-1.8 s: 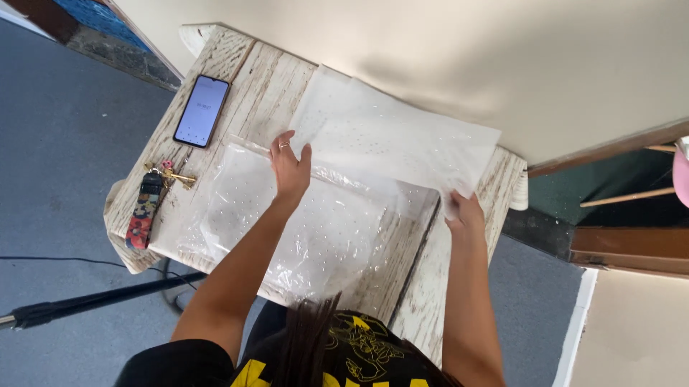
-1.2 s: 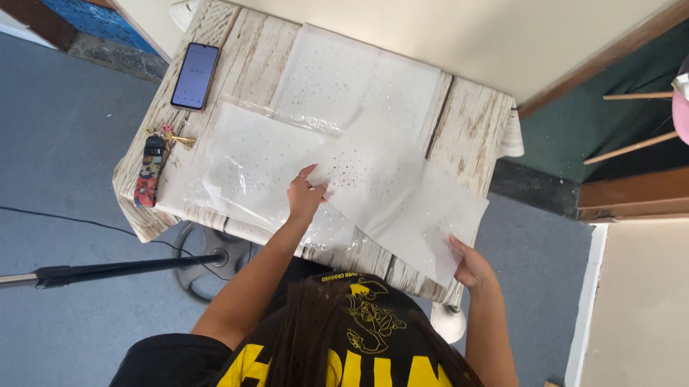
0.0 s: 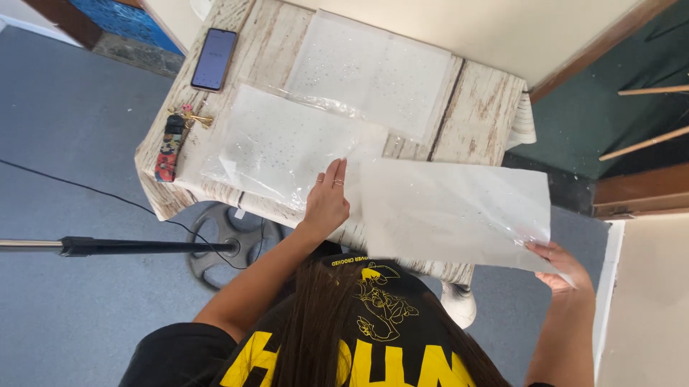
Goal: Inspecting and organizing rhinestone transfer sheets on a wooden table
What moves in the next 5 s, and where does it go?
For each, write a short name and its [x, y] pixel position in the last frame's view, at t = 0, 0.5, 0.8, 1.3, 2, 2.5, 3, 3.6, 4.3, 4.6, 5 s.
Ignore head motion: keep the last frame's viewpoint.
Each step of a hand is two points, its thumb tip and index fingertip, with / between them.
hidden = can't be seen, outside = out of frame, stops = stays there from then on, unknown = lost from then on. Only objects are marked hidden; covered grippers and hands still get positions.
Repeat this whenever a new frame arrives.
white rhinestone transfer sheet: [454, 213] [431, 169] [433, 177] [329, 159] [289, 157] stops
white rhinestone transfer sheet: [369, 73] [369, 73] [369, 73] [369, 73] [369, 73] [369, 73] [373, 79] [383, 16] [345, 157] [367, 187] [377, 184]
left hand: [339, 198]/[342, 160] [330, 196]/[337, 167] [332, 198]/[345, 165] [346, 201]/[362, 170] [336, 143]/[320, 96] [314, 98]/[293, 79] [300, 77]/[297, 73] [346, 17]/[353, 21] [269, 175]/[270, 179] [297, 211]/[284, 200] [303, 192]/[303, 183]
right hand: [529, 244]/[534, 241] [505, 206]/[502, 207] [490, 216]/[494, 211] [382, 191]/[383, 183] [424, 161]/[428, 156] [426, 134]/[427, 135] [433, 122]/[439, 123] [443, 104]/[423, 120] [412, 156]/[412, 151] [434, 186]/[437, 183] [441, 207]/[446, 204]

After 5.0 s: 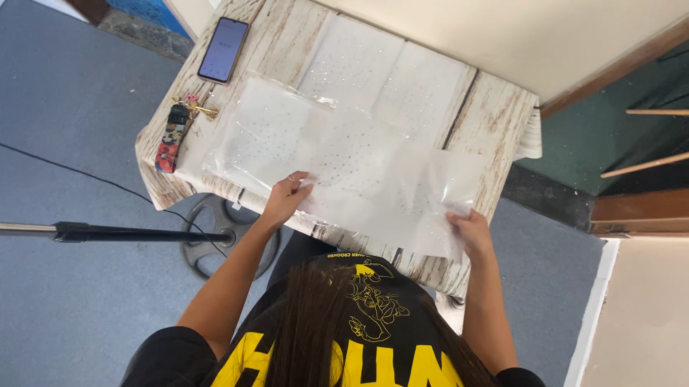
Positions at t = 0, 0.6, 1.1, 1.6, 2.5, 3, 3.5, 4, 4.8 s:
white rhinestone transfer sheet: [385, 185] [529, 231] [461, 216] [444, 207] [427, 191] [416, 186] [320, 157] [305, 149] [305, 149]
left hand: [310, 188]/[310, 178] [365, 209]/[369, 204] [334, 196]/[342, 194] [322, 204]/[345, 170] [323, 211]/[348, 168] [335, 209]/[356, 170] [345, 213]/[373, 181] [339, 159]/[339, 134] [325, 87]/[314, 82]
right hand: [448, 213]/[453, 211] [523, 299]/[520, 298] [513, 263]/[510, 261] [514, 237]/[517, 233] [494, 230]/[491, 228] [455, 237]/[455, 231] [373, 181]/[374, 175] [414, 187]/[418, 180] [440, 127]/[452, 132]

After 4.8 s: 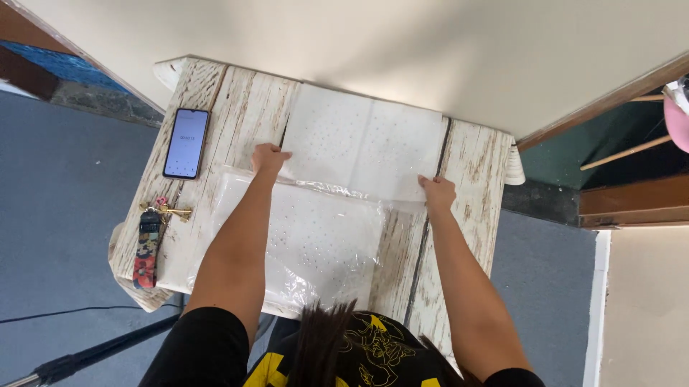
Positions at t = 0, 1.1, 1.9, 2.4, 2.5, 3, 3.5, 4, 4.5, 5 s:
white rhinestone transfer sheet: [362, 145] [375, 267] [516, 294] [450, 315] [441, 291] [424, 291] [350, 321] [293, 265] [234, 295] [234, 295]
left hand: [293, 156]/[281, 152] [290, 267]/[289, 238] [375, 304]/[354, 263] [341, 282]/[340, 280] [339, 291]/[338, 285] [336, 291]/[331, 294] [353, 295]/[361, 275] [358, 300]/[358, 299] [309, 176]/[282, 155] [298, 160]/[285, 158]
right hand: [415, 178]/[428, 179] [444, 272]/[438, 279] [542, 331]/[543, 327] [533, 338]/[517, 313] [513, 289]/[516, 282] [489, 285]/[494, 280] [397, 283]/[402, 278] [363, 246]/[350, 254] [434, 197]/[438, 193] [423, 181]/[432, 180]

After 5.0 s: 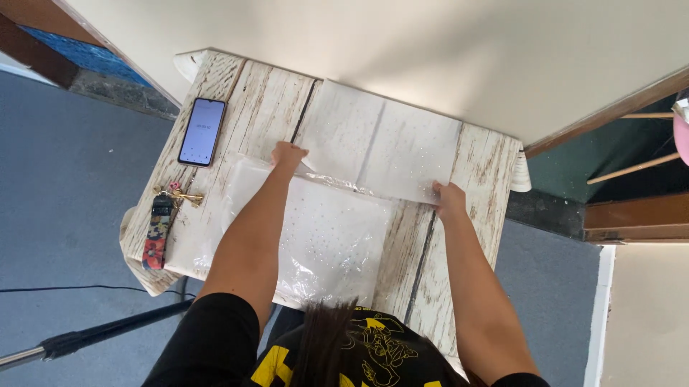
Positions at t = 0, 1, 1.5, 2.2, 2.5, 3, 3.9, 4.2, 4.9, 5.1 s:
white rhinestone transfer sheet: [310, 236] [310, 236] [310, 236] [310, 236] [310, 236] [310, 236] [310, 236] [310, 236] [310, 238] [347, 251]
white rhinestone transfer sheet: [375, 142] [347, 256] [350, 246] [414, 242] [421, 243] [439, 204] [426, 165] stops
left hand: [311, 154]/[299, 151] [265, 271]/[261, 253] [268, 270]/[264, 250] [309, 257]/[302, 246] [316, 246]/[311, 243] [321, 241]/[304, 218] [342, 274]/[347, 260] [369, 301]/[356, 258] [338, 278]/[340, 273] [324, 278]/[335, 264]
right hand: [434, 181]/[442, 181] [419, 282]/[418, 285] [421, 263]/[424, 256] [475, 278]/[476, 277] [483, 283]/[484, 282] [505, 233]/[503, 229] [473, 213]/[475, 212] [371, 271]/[368, 266] [366, 265]/[369, 268] [409, 277]/[411, 276]

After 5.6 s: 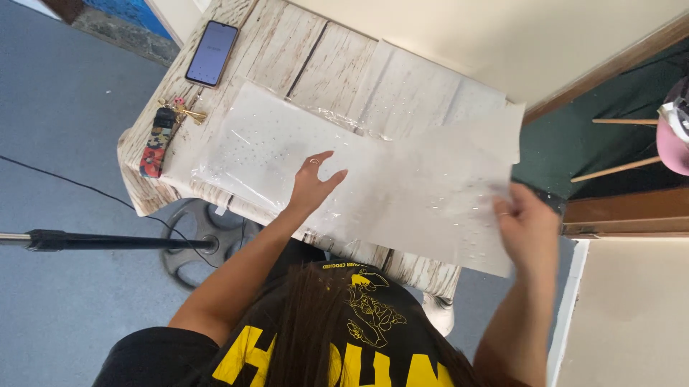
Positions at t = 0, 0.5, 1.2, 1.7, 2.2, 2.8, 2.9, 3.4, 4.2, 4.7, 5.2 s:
white rhinestone transfer sheet: hidden [297, 157] [297, 157] [297, 157] [297, 157] [316, 166] [319, 167] [442, 210] [480, 97] [437, 109] [433, 102]
white rhinestone transfer sheet: [433, 191] [542, 107] [438, 110] [429, 104] [429, 104] [429, 104] [429, 104] [429, 104] hidden hidden hidden
left hand: [344, 172]/[332, 154] [388, 132]/[389, 126] [359, 99]/[363, 92] [382, 202]/[371, 167] [342, 195]/[339, 198] [336, 198]/[344, 186] [337, 198]/[344, 184] [357, 211]/[358, 191] [371, 106]/[368, 103] [368, 91]/[364, 88] [376, 117]/[363, 90]
right hand: [497, 204]/[498, 188] [662, 134]/outside [496, 142]/[501, 139] [408, 187]/[404, 185] [359, 198]/[364, 203] [389, 196]/[391, 203] [389, 197]/[392, 202] [513, 222]/[515, 218] [566, 127]/[566, 129] [494, 141]/[500, 143] [498, 154]/[501, 153]

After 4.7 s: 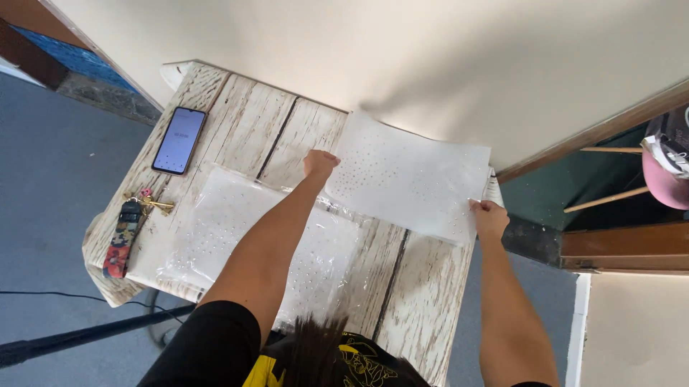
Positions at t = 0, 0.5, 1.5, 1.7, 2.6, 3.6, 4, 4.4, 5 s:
white rhinestone transfer sheet: [282, 242] [282, 242] [282, 242] [265, 240] [344, 296] [553, 308] [433, 197] [403, 179] [405, 180]
left hand: [338, 163]/[335, 159] [342, 204]/[327, 176] [306, 292]/[310, 284] [312, 304]/[318, 295] [302, 299]/[308, 290] [395, 247]/[406, 252] [345, 170]/[341, 159] [334, 157]/[340, 151] [364, 288]/[339, 217]
right hand: [472, 201]/[479, 203] [474, 227]/[477, 223] [335, 280]/[338, 284] [322, 277]/[336, 277] [392, 299]/[393, 289] [687, 309]/[688, 292] [515, 223]/[519, 223] [470, 203]/[475, 204] [403, 264]/[404, 274]

